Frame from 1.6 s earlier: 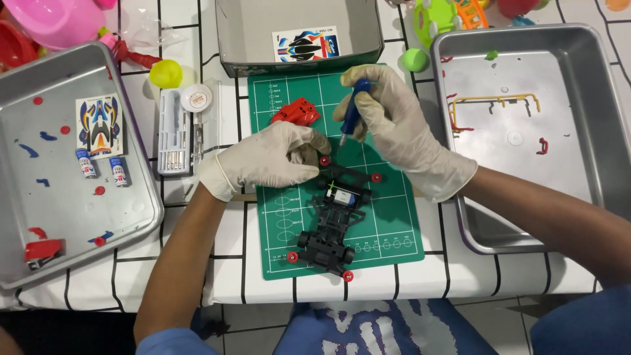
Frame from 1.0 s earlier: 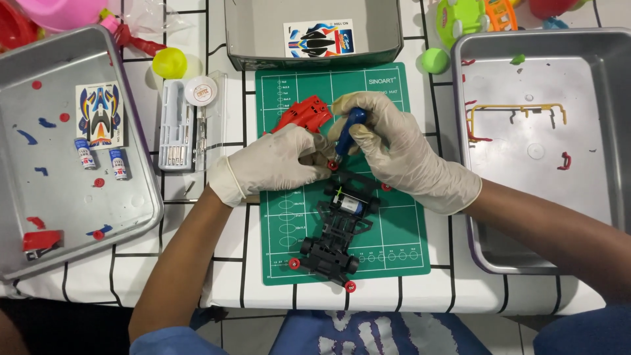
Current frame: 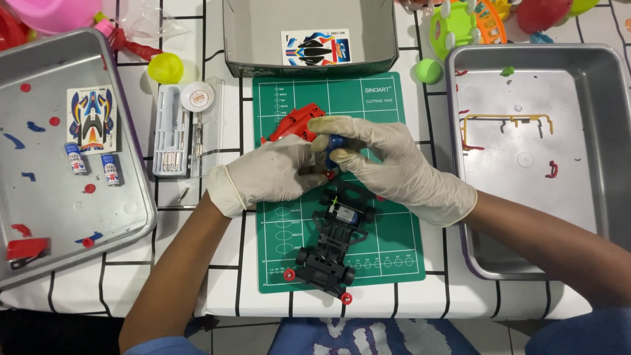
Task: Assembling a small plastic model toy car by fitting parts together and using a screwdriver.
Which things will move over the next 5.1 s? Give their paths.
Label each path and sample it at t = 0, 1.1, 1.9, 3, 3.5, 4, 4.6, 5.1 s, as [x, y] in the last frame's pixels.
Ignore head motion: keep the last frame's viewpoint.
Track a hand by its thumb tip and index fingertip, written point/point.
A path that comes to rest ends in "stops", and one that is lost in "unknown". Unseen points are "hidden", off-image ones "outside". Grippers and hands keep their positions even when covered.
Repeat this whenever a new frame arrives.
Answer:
blue-handled screwdriver: [333, 154] [327, 156] [328, 159] [517, 183] [509, 196] stops
black toy car chassis with red rollers: [335, 237] [331, 244] [328, 250] [325, 252] [325, 252] [333, 244] [329, 241] [372, 240]
red toy car body shell: [295, 124] [295, 124] [295, 124] [293, 123] [381, 282] [377, 294] [426, 251] [411, 222]
left hand: [325, 178]/[317, 185] [325, 188]/[313, 181] [328, 200]/[324, 185] [294, 144]/[269, 122] [361, 286]/[365, 253] [339, 318]/[332, 276] [366, 305]/[288, 260] [348, 281]/[327, 198]
right hand: [319, 150]/[313, 125] [311, 166]/[305, 148] [310, 172]/[299, 157] [502, 196]/[508, 170] [402, 299]/[389, 250] [413, 300]/[392, 267] [448, 276]/[448, 230] [430, 254]/[436, 213]

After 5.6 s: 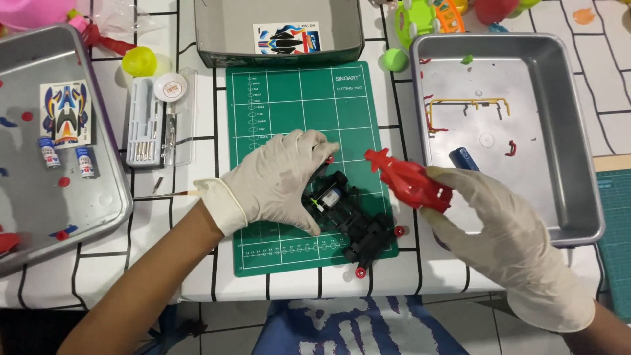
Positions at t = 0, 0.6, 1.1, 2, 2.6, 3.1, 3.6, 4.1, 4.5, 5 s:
black toy car chassis with red rollers: [348, 217] [323, 215] [313, 207] [314, 201] [274, 147] [263, 186] [286, 180] [291, 187] [287, 196] [279, 194]
red toy car body shell: [410, 182] [464, 170] [337, 221] [314, 212] [257, 151] [260, 194] [291, 186] [292, 194] [293, 207] [300, 198]
left hand: [318, 241]/[336, 144] [294, 294]/[303, 282] [304, 227]/[294, 173] [308, 185]/[290, 183] [220, 142]/[234, 128] [231, 192]/[222, 167] [268, 211]/[249, 166] [251, 221]/[250, 183] [263, 223]/[262, 189] [258, 217]/[254, 187]
right hand: [428, 211]/[433, 172] [482, 194]/[491, 174] [351, 242]/[356, 209] [330, 242]/[339, 206] [373, 200]/[375, 137] [298, 204]/[295, 154] [320, 179]/[312, 141] [326, 182]/[314, 145] [339, 201]/[319, 161] [339, 181]/[333, 169]

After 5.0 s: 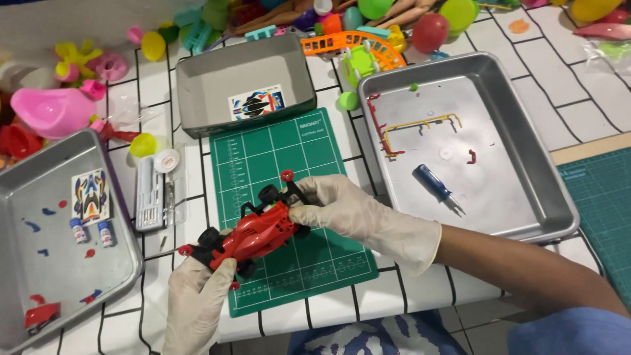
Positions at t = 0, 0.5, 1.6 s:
black toy car chassis with red rollers: [248, 234] [265, 204] [257, 80]
red toy car body shell: [256, 235] [267, 203] [248, 76]
left hand: [233, 257]/[233, 232] [250, 215]/[255, 203] [243, 100]/[237, 54]
right hand: [291, 215]/[289, 205] [297, 184]/[302, 188] [251, 68]/[282, 70]

